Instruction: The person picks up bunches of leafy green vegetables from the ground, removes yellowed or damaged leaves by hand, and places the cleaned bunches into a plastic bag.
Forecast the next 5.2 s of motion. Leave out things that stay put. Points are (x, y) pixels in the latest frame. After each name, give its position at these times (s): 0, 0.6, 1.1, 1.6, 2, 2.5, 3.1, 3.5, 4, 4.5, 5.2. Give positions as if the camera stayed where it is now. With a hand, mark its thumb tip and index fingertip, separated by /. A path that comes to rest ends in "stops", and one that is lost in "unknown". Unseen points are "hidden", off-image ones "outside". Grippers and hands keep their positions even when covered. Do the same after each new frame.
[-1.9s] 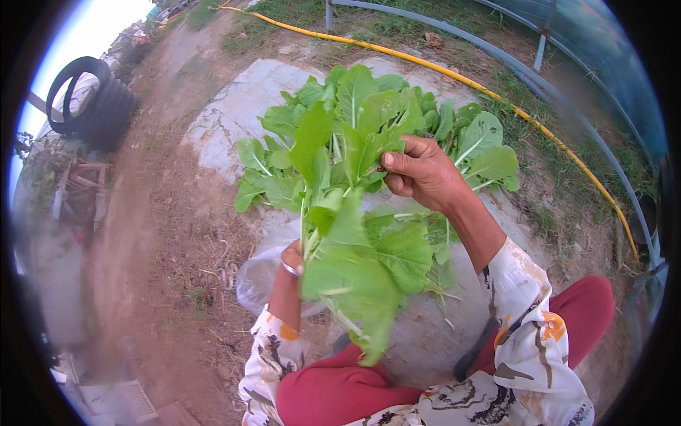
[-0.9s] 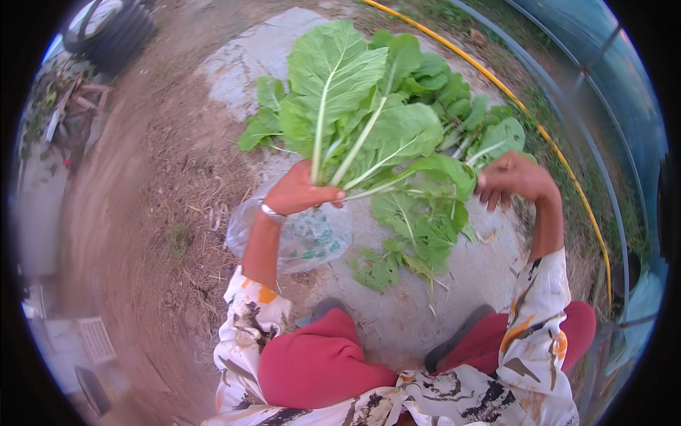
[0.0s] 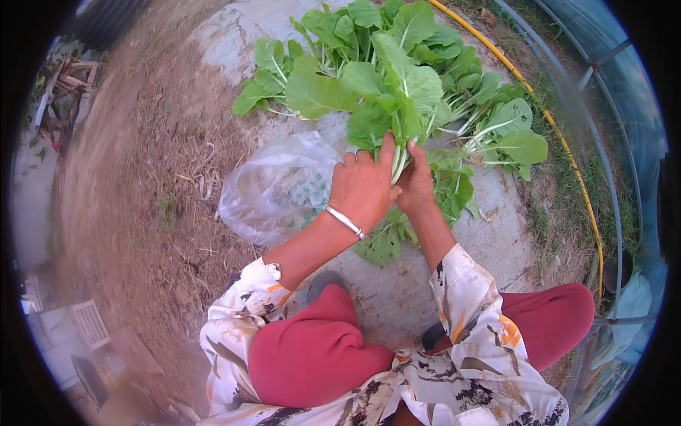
bunch of leafy greens with white stalks: (398, 106) (387, 127) (244, 175) (248, 199) (264, 139) (276, 116) (258, 194) (255, 190) (272, 191) (272, 191) hidden
clear plastic bag with green print: (277, 190) (277, 190) (280, 215) (256, 184) (246, 206) (242, 197) (215, 194) (225, 187) (285, 194) stops
large leafy green plant with root: (504, 138) (504, 138) (504, 138) (504, 138) (504, 138) (504, 138) (504, 138) (504, 138) (504, 138) (511, 137) (546, 155)
left hand: (390, 190)/(382, 142) (257, 184)/(227, 145) (243, 182)/(240, 178) (230, 180)/(238, 176) (219, 186)/(229, 177) (231, 192)/(237, 182) (196, 198)/(205, 187) (197, 182)/(206, 179) (217, 182)/(195, 159) (369, 212)/(377, 190) (483, 96)/(478, 101)
right hand: (412, 141)/(391, 132) (407, 153)/(388, 137) (290, 196)/(271, 165) (291, 198)/(266, 176) (283, 169)/(284, 148) (281, 158)/(285, 138) (302, 175)/(277, 171) (292, 180)/(281, 163) (436, 155)/(436, 154) (455, 165)/(468, 170) (538, 175)/(537, 168)

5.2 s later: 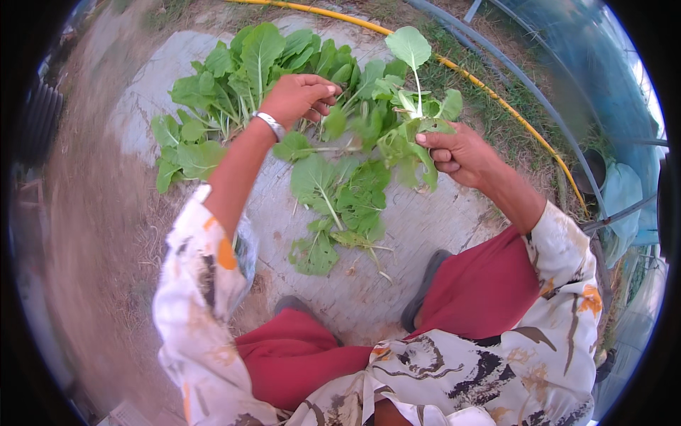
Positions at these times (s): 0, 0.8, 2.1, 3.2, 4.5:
large leafy green plant with root: (417, 112) (361, 30) outside (344, 9) (301, 22)
left hand: (334, 89)/(338, 94) (371, 86)/(374, 74) (323, 53)/(353, 26) (381, 82)/(382, 80) (341, 74)/(348, 76)
right hand: (423, 135)/(422, 128) (425, 117)/(432, 109) (378, 152)/(383, 113) (408, 66)/(414, 54) (407, 154)/(399, 113)

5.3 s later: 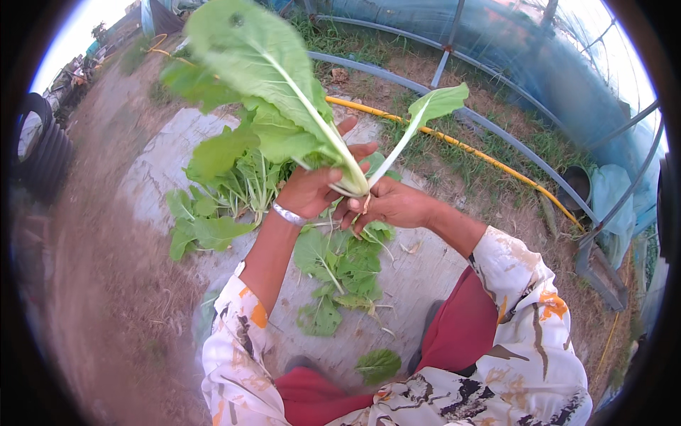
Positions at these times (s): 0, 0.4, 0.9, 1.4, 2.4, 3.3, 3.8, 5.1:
large leafy green plant with root: (287, 112) (285, 115) (268, 118) (281, 120) (278, 121) (271, 122) (263, 116) (256, 120)
small oval leaf with white stalk: (434, 106) (422, 94) (399, 184) (371, 269) stops
left hand: (334, 171)/(350, 127) (333, 147)/(340, 132) (316, 141)/(325, 132) (327, 137)/(335, 134) (328, 134)/(339, 131) (323, 126)/(333, 119) (299, 136)/(310, 105) (291, 126)/(297, 125)
right hand: (350, 202)/(336, 196) (374, 146)/(368, 151) (368, 184)/(365, 162) (354, 186)/(358, 182) (358, 188)/(360, 189) (364, 164)/(368, 171) (372, 171)/(375, 182) (353, 260)/(365, 255)

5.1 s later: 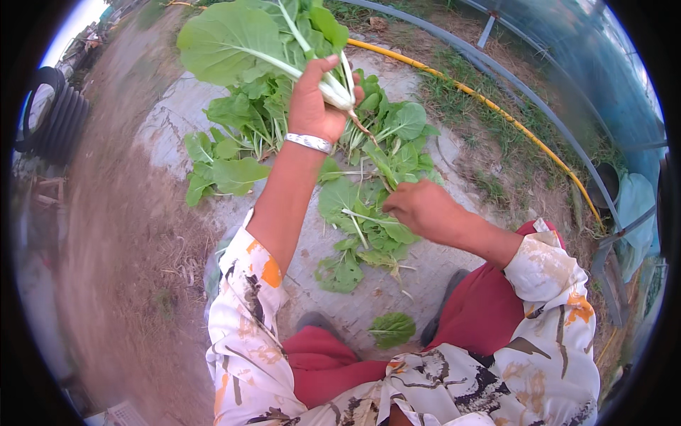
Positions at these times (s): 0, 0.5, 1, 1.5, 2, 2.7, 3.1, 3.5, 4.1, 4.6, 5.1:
large leafy green plant with root: (289, 51) (318, 48) (324, 50) (340, 50) (348, 48) (365, 55) (369, 79) (363, 73) (362, 80) (399, 99) (386, 124)
left hand: (331, 59)/(336, 60) (386, 73)/(379, 75) (399, 86)/(365, 77) (381, 119)/(389, 83) (364, 157)/(399, 119) (382, 164)/(394, 130) (355, 183)/(374, 147) (342, 169)/(357, 129) (307, 133)/(315, 133) (347, 158)/(354, 144) (308, 142)/(330, 117)
right hand: (388, 216)/(400, 211) (393, 150)/(407, 140) (421, 119)/(422, 111) (425, 113)/(434, 118) (434, 86)/(422, 94) (493, 52)/(486, 49) (459, 71)/(444, 53) (465, 73)/(454, 62) (498, 47)/(496, 39) (467, 77)/(461, 72) (449, 138)/(440, 109)

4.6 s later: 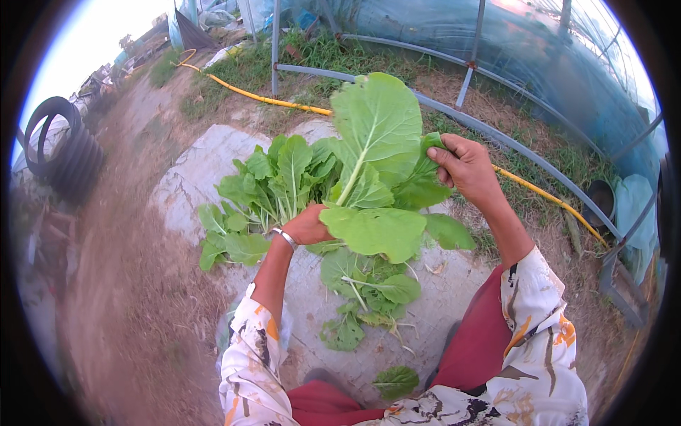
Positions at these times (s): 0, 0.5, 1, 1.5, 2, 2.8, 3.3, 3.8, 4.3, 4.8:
large leafy green plant with root: (378, 181) (372, 200) (376, 209) (336, 173) (361, 183) (368, 195) (363, 179) (350, 151) (404, 164) (395, 185)
broad green leaf with holes: hidden (416, 147) (429, 181) (429, 266) (405, 308) stops
round pale green leaf: hidden hidden hidden hidden (373, 132) (439, 156) (475, 216) (373, 282) stops
left hand: (340, 233)/(345, 221) (307, 220)/(324, 198) (315, 222)/(336, 201) (306, 224)/(310, 203) (346, 240)/(353, 226) (360, 210)/(368, 216) (324, 193)/(350, 200) (321, 215)/(347, 200) (349, 202)/(361, 174) (327, 201)/(332, 156)
right hand: (430, 154)/(426, 150) (412, 214)/(405, 191) (417, 163)/(420, 159) (413, 253)/(411, 245) (391, 213)/(383, 197) (391, 199)/(389, 189) (430, 204)/(429, 200) (409, 263)/(406, 254) (408, 185)/(412, 160) (427, 172)/(419, 167)

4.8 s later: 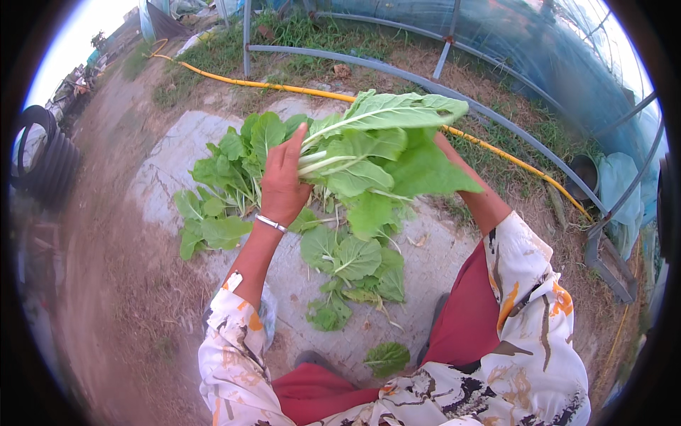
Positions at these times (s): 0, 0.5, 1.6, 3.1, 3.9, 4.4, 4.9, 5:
large leafy green plant with root: (372, 154) (323, 142) (277, 114) (210, 229) (221, 242) (225, 246) (224, 244) (218, 246)
small leafy green plant: hidden hidden hidden (355, 206) (369, 207) (355, 230) (346, 211) (320, 202)
left hand: (302, 175)/(305, 127) (289, 185)/(283, 146) (290, 194)/(297, 173) (251, 274)/(248, 251) (246, 275)/(257, 251) (245, 273)/(257, 255) (247, 269)/(261, 249) (238, 269)/(252, 243)
right hand: (406, 141)/(396, 136) (406, 137)/(402, 96) (399, 198)/(404, 207) (320, 214)/(320, 207) (360, 235)/(354, 229) (354, 248)/(370, 258) (346, 237)/(353, 237) (329, 238)/(328, 237)

